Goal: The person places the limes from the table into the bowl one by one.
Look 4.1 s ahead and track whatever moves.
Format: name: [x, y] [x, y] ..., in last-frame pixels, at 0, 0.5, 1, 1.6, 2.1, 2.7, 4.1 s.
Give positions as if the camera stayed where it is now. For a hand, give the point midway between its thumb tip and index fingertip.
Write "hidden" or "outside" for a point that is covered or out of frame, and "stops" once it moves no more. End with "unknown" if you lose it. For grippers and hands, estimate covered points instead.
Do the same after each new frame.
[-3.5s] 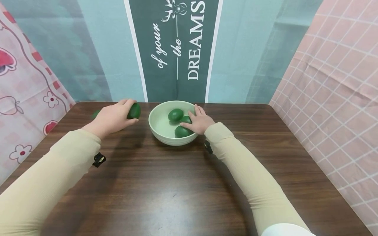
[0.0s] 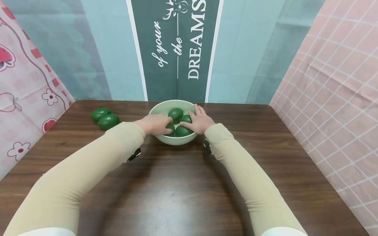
left hand: [174, 128] [169, 123] [161, 118] [158, 116] unknown

